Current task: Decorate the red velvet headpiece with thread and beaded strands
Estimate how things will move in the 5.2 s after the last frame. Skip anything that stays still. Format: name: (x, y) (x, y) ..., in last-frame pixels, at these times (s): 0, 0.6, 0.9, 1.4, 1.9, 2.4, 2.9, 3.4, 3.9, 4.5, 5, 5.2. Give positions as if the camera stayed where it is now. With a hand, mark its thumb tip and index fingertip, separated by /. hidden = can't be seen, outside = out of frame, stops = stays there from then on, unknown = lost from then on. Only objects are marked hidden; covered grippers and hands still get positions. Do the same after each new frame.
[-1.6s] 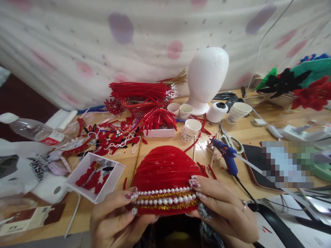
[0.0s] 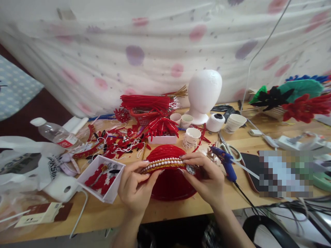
red velvet headpiece with pearl trim: (168, 172) (169, 174) (169, 172) (172, 187) (173, 187) (174, 186) (174, 186) (175, 186) (174, 188) (151, 142) (140, 145) (143, 155)
red pipe cleaner: hidden hidden hidden (164, 152) (165, 154) (113, 185) (114, 187) (121, 190) (126, 170) (131, 149) (119, 181) (109, 181)
left hand: (156, 167)/(149, 178) (158, 167)/(149, 176) (156, 158)/(152, 160) (154, 155)/(155, 157) (156, 157)/(156, 159) (157, 154)/(157, 156) (161, 153)/(158, 156) (162, 148)/(158, 153) (154, 152)/(155, 152) (130, 152)/(131, 153) (115, 186)/(112, 184) (111, 185)/(112, 178)
right hand: (184, 167)/(185, 164) (182, 167)/(183, 161) (181, 154)/(176, 150) (180, 149)/(176, 146) (178, 152)/(176, 147) (177, 151)/(175, 146) (179, 149)/(175, 147) (179, 149)/(175, 147) (179, 149)/(175, 150) (169, 137)/(156, 131) (148, 163)/(140, 161) (150, 176)/(140, 175)

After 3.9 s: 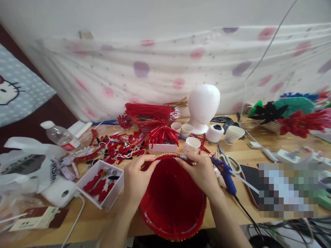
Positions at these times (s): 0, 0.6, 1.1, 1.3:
red velvet headpiece with pearl trim: (172, 197) (152, 149) (141, 151) (144, 162)
red pipe cleaner: (127, 176) (133, 156) (118, 187) (108, 187)
left hand: (154, 159)/(155, 160) (132, 158)/(133, 159) (115, 191)/(111, 190) (111, 191)/(111, 183)
right hand: (178, 158)/(175, 158) (169, 146)/(157, 139) (148, 170)/(140, 168) (149, 183)/(140, 182)

